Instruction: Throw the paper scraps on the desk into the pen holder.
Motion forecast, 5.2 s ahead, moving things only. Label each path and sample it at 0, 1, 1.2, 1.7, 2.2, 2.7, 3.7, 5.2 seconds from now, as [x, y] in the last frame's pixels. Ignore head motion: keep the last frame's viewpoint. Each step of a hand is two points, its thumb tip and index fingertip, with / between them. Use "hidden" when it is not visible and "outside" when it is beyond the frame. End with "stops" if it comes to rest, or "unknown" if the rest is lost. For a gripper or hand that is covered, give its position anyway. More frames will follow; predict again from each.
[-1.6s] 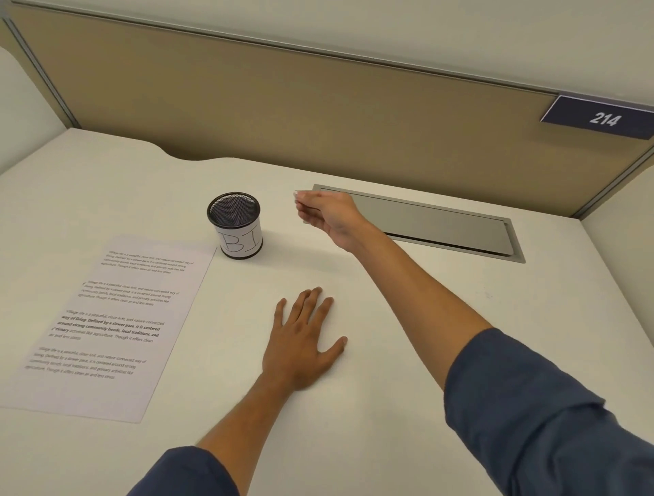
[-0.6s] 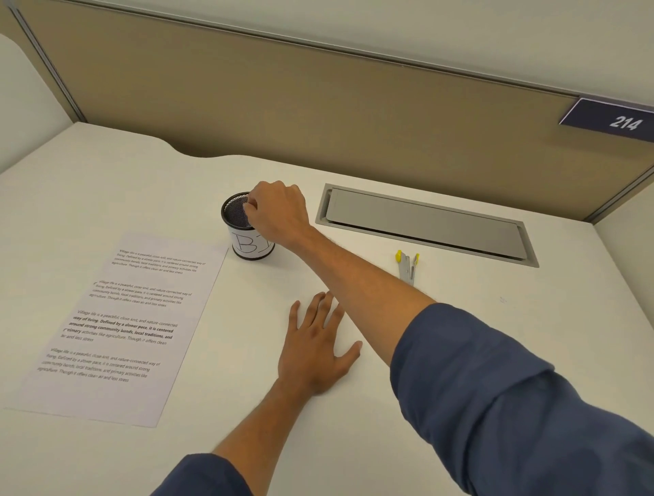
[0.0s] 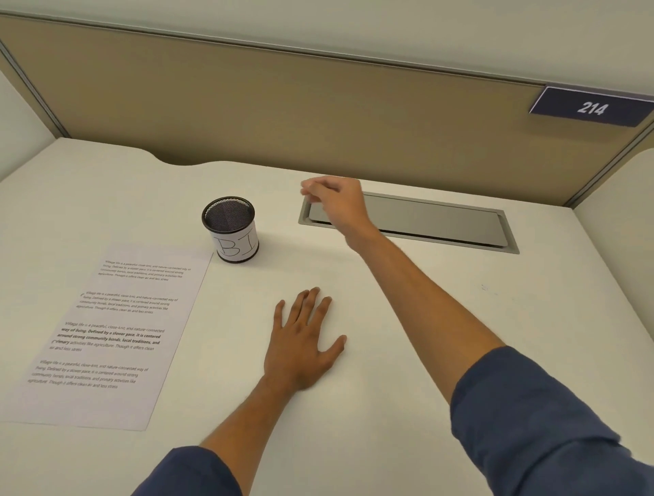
right hand: [314, 188]/[307, 191] [457, 310]/[466, 288] [459, 306]/[473, 283] [464, 293]/[487, 277] [496, 298]/[519, 283] [487, 291]/[502, 271] [475, 307]/[503, 290] [505, 295]/[501, 297]

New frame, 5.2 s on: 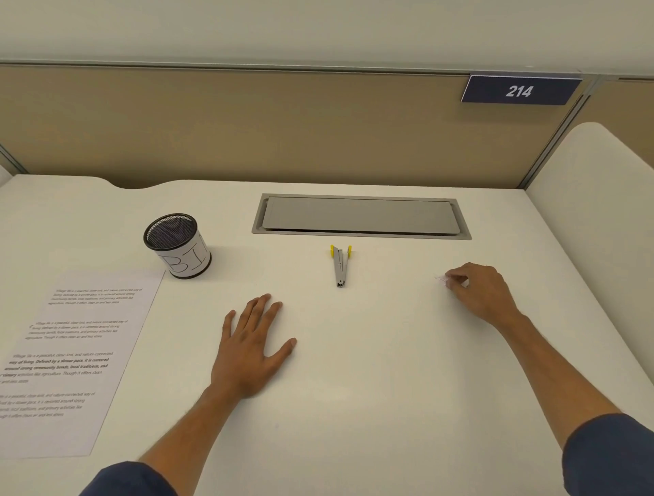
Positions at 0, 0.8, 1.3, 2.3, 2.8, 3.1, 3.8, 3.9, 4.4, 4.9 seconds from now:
small white paper scrap: [442, 278] [442, 278] [442, 278] [442, 278] [442, 278] [442, 278] [444, 277] [444, 277] [364, 243] [212, 217]
right hand: [453, 281]/[451, 283] [442, 277]/[446, 286] [451, 279]/[451, 286] [460, 281]/[456, 281] [443, 281]/[462, 298] [451, 279]/[454, 292] [447, 278]/[449, 283] [451, 274]/[446, 279] [366, 242]/[361, 247] [222, 217]/[220, 224]

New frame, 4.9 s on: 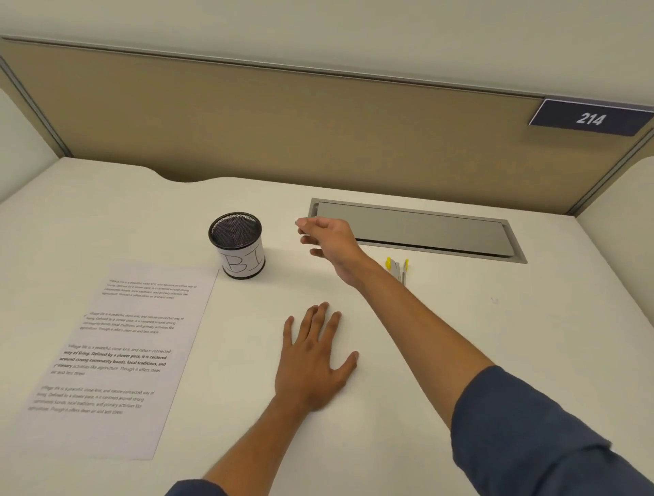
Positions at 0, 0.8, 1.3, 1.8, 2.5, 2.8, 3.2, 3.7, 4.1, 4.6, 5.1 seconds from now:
small white paper scrap: hidden hidden hidden [332, 298] [332, 298] [332, 298] hidden hidden hidden [289, 243] [237, 231]
right hand: [298, 222]/[296, 229] [242, 225]/[242, 225] [296, 243]/[290, 235] [407, 305]/[398, 298] [346, 295]/[340, 294] [338, 291]/[336, 296] [331, 287]/[325, 293] [317, 283]/[315, 287] [320, 288]/[317, 290] [290, 241]/[287, 249] [247, 220]/[239, 221]

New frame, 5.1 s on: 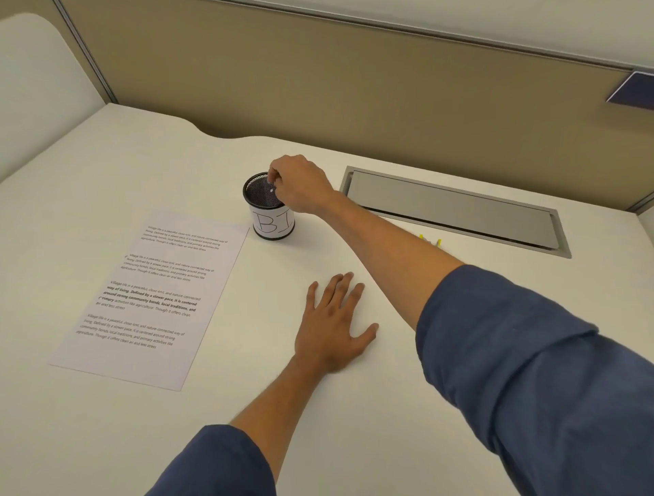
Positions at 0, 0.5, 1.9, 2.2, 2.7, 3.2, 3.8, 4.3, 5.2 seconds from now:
small white paper scrap: hidden hidden hidden hidden [366, 288] [297, 184] hidden hidden hidden
right hand: [282, 181]/[274, 181] [286, 176]/[279, 172] [391, 436]/[386, 433] [389, 442]/[379, 435] [365, 288]/[360, 295] [302, 182]/[297, 191] [285, 189]/[275, 184] [322, 196]/[315, 193] [544, 311]/[545, 302]

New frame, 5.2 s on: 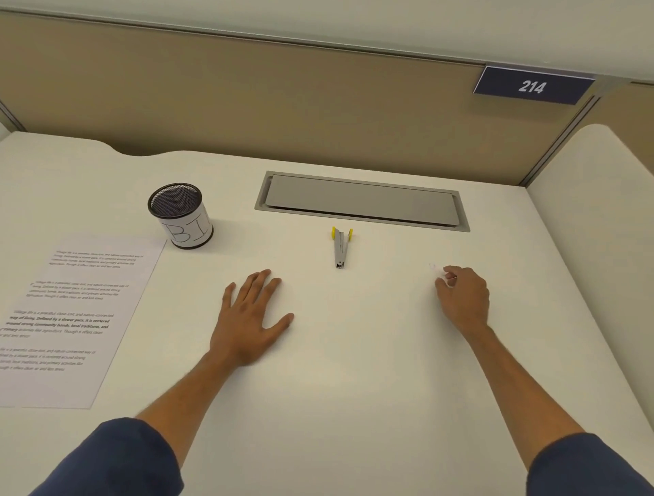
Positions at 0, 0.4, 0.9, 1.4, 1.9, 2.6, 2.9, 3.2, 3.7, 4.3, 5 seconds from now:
small white paper scrap: [435, 269] [435, 269] [433, 267] [417, 238] [395, 198] [216, 170] [180, 186] hidden hidden hidden hidden
right hand: [442, 280]/[445, 272] [446, 271]/[440, 275] [444, 266]/[438, 270] [443, 267]/[443, 267] [395, 199]/[393, 205] [211, 171]/[209, 176] [184, 181]/[179, 191] [183, 187]/[186, 195] [224, 193]/[206, 193] [396, 266]/[391, 263] [449, 275]/[446, 270]

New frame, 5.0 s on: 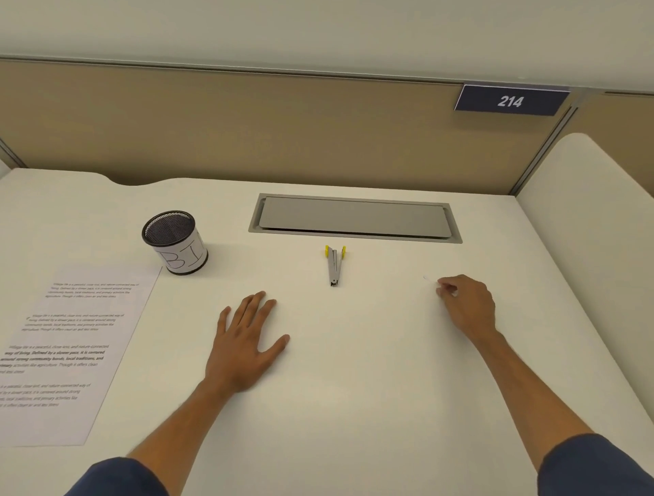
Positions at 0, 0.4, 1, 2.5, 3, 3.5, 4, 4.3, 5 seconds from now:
small white paper scrap: [426, 278] [426, 278] [426, 278] hidden [356, 243] [209, 211] hidden hidden hidden
right hand: [443, 288]/[440, 283] [441, 282]/[432, 285] [437, 282]/[431, 285] [432, 281]/[432, 277] [350, 243]/[345, 250] [205, 211]/[202, 218] [184, 219]/[177, 220] [184, 217]/[178, 214] [378, 273]/[381, 268]

